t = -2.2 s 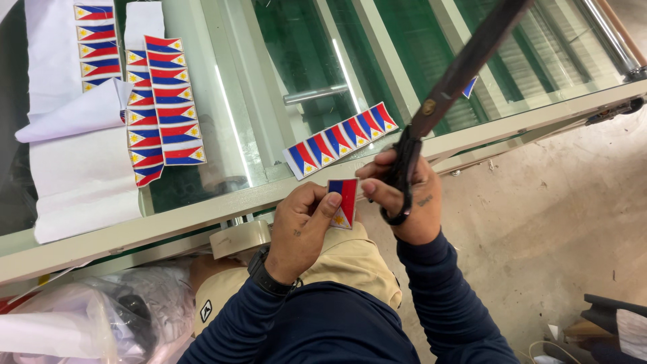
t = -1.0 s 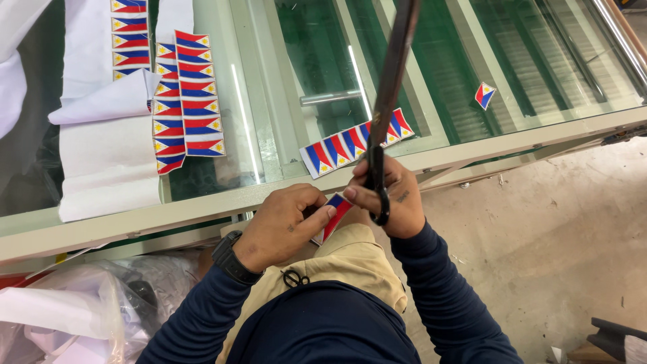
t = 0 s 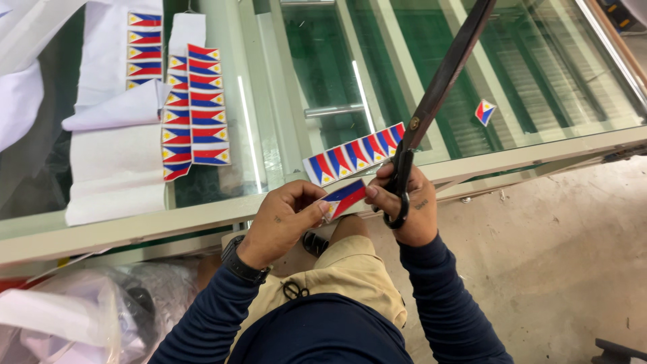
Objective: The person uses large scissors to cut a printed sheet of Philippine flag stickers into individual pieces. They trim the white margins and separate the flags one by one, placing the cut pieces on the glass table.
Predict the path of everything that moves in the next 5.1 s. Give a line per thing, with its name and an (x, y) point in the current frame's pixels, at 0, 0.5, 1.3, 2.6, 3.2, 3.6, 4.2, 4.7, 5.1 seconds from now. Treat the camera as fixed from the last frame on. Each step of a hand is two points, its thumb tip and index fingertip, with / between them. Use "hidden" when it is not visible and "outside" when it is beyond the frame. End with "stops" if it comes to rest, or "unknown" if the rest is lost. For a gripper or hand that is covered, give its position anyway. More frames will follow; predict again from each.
large black scissors: (416, 125) (406, 158) (592, 92) (379, 239) (388, 186) (388, 176) (408, 131) (364, 251) (360, 265)
strip of Philippine flag stickers: (357, 155) (357, 155) (357, 155) (318, 166) (305, 153) (312, 157) (293, 153) (310, 166) (317, 181)
single Philippine flag sticker: (344, 199) (361, 219) (517, 98) (477, 111) stops
left hand: (320, 200)/(327, 200) (361, 204)/(369, 201) (311, 165)/(309, 162) (285, 196)/(283, 191) (323, 214)/(319, 208) (320, 210)/(320, 200) (236, 148)/(243, 152) (282, 202)/(269, 191) (292, 221)/(298, 226)
right hand: (370, 189)/(380, 173) (385, 209)/(383, 195) (542, 97)/(549, 104) (389, 285)/(379, 279) (343, 223)/(355, 214) (349, 217)/(359, 205) (399, 180)/(407, 170) (383, 293)/(378, 290) (389, 299)/(380, 301)

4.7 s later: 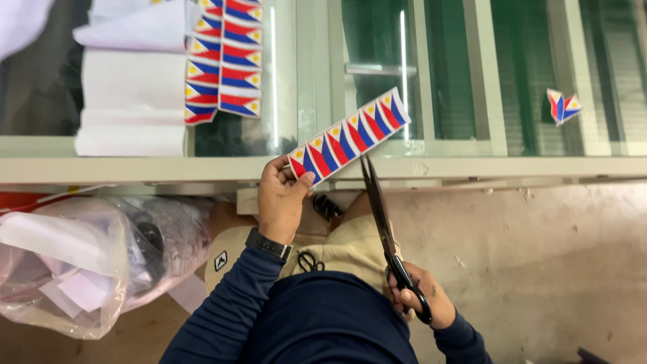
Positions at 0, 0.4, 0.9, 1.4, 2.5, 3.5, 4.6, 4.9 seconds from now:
large black scissors: (388, 243) (380, 256) (372, 251) (354, 231) (353, 225) (388, 251) (367, 237) (358, 230)
strip of Philippine flag stickers: (349, 139) (351, 155) (354, 150) (356, 147) (360, 148) (294, 142) (366, 149) (368, 149)
left hand: (311, 174)/(298, 158) (316, 195)/(321, 200) (319, 195)/(325, 196) (322, 192)/(326, 194) (313, 177)/(323, 191) (332, 194)/(336, 202) (324, 183)/(327, 187) (329, 187)/(331, 189)
right hand: (402, 293)/(394, 284) (407, 302)/(394, 296) (398, 298)/(385, 292) (383, 273)/(369, 270) (383, 265)/(366, 265) (383, 311)/(386, 285) (394, 283)/(380, 279) (385, 276)/(371, 273)

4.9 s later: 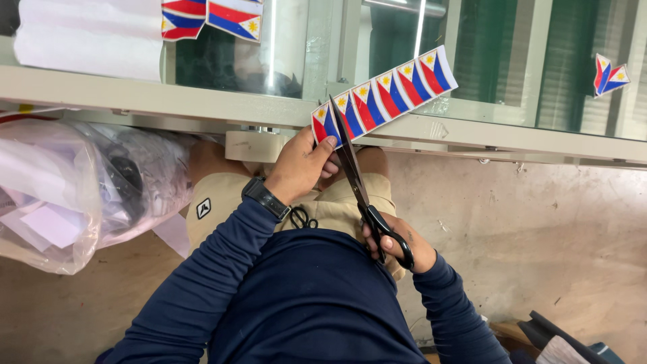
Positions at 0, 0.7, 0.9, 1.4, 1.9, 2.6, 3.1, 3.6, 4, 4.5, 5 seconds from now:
left hand: (332, 137)/(333, 139) (330, 134)/(332, 139) (330, 134)/(332, 141) (332, 134)/(333, 141) (333, 135)/(332, 141) (334, 134)/(333, 141) (333, 133)/(334, 140) (328, 123)/(334, 140) stops
right hand: (383, 241)/(366, 234) (382, 237)/(364, 232) (381, 237)/(363, 232) (380, 236)/(364, 232) (380, 236)/(364, 233) (376, 233)/(368, 234) stops

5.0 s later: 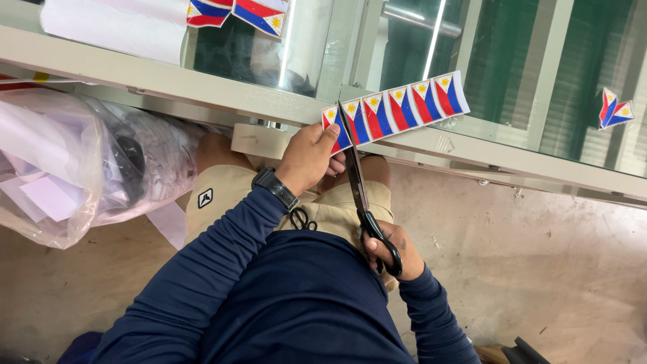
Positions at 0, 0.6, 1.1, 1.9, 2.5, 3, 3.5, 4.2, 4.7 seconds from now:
large black scissors: (360, 192) (357, 171) (357, 170) (370, 116) (373, 195) (378, 202) (380, 199) (383, 195) (384, 190)
strip of Philippine flag stickers: (396, 110) (396, 114) (397, 116) (413, 103) stops
single Philippine flag sticker: hidden hidden hidden (334, 118) (334, 123) (349, 132) (355, 128) (364, 120) (369, 110)
left hand: (334, 125)/(342, 144) (334, 129)/(346, 146) (335, 129)/(347, 147) (334, 119)/(340, 131) (362, 120)/(354, 122) (378, 127)/(360, 126) (378, 124)/(359, 126) (388, 118)/(370, 114) (391, 109)/(374, 105)
right hand: (369, 240)/(369, 246) (382, 216)/(361, 221) (378, 214)/(363, 221) (395, 164)/(371, 173) (370, 290)/(350, 225) (380, 303)/(353, 233) (376, 299)/(358, 240) (381, 299)/(360, 240) (381, 289)/(364, 241)

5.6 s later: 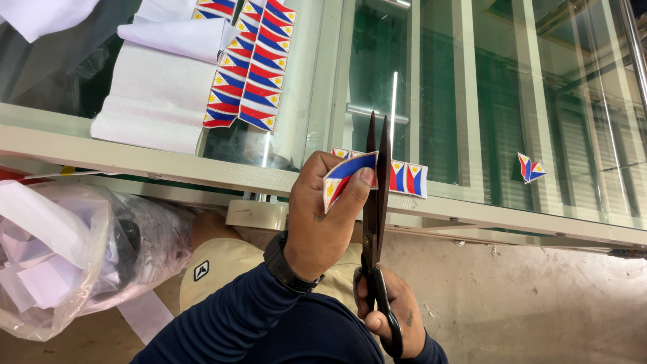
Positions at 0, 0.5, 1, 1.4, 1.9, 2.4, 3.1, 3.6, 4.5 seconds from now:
large black scissors: (372, 243) (371, 243) (425, 209) (464, 135) (426, 141) (423, 161) (394, 256) (395, 252) (409, 251)
single Philippine flag sticker: (350, 177) (349, 176) (353, 184) (362, 236) (344, 232) (340, 235) (314, 190) (323, 208) (331, 216)
left hand: (367, 173)/(357, 178) (366, 171)/(358, 177) (361, 188)/(361, 176) (364, 235)/(349, 240) (340, 238)/(333, 232) (339, 243)/(334, 234) (319, 186)/(324, 182) (331, 197)/(334, 200) (340, 210)/(339, 214)
right hand: (373, 320)/(365, 294) (368, 318)/(365, 298) (400, 283)/(390, 254) (388, 219)/(405, 197) (371, 220)/(389, 201) (370, 234)/(387, 212) (396, 321)/(383, 280) (375, 309)/(405, 271) (392, 280)/(434, 276)

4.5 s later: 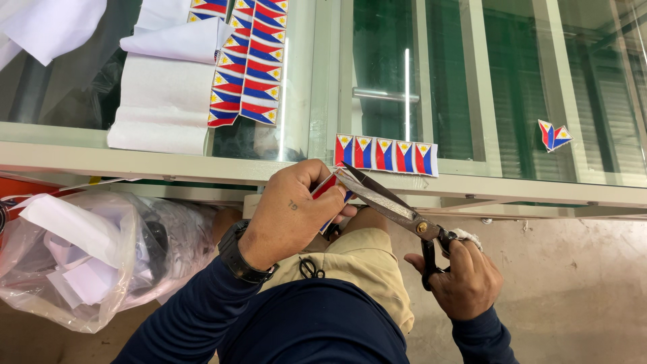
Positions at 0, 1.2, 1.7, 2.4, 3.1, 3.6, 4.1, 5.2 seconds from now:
large black scissors: (421, 227) (413, 221) (413, 220) (415, 219) (434, 188) (422, 174) (407, 168) (447, 298)
single Philippine flag sticker: (333, 197) (338, 200) (341, 208) (342, 210) (347, 205) (333, 199) (327, 199) (577, 142)
left hand: (341, 190)/(341, 195) (346, 190)/(345, 197) (347, 203)/(353, 198) (351, 201)/(355, 197) (340, 187)/(350, 194) (327, 182)/(340, 193) (327, 187)/(330, 183) (523, 142)/(507, 115)
right hand: (405, 258)/(448, 250) (390, 274)/(434, 239) (393, 265)/(438, 239) (396, 262)/(439, 240) (425, 267)/(410, 226) (397, 239)/(399, 222) (387, 228)/(387, 214) (413, 310)/(419, 315)

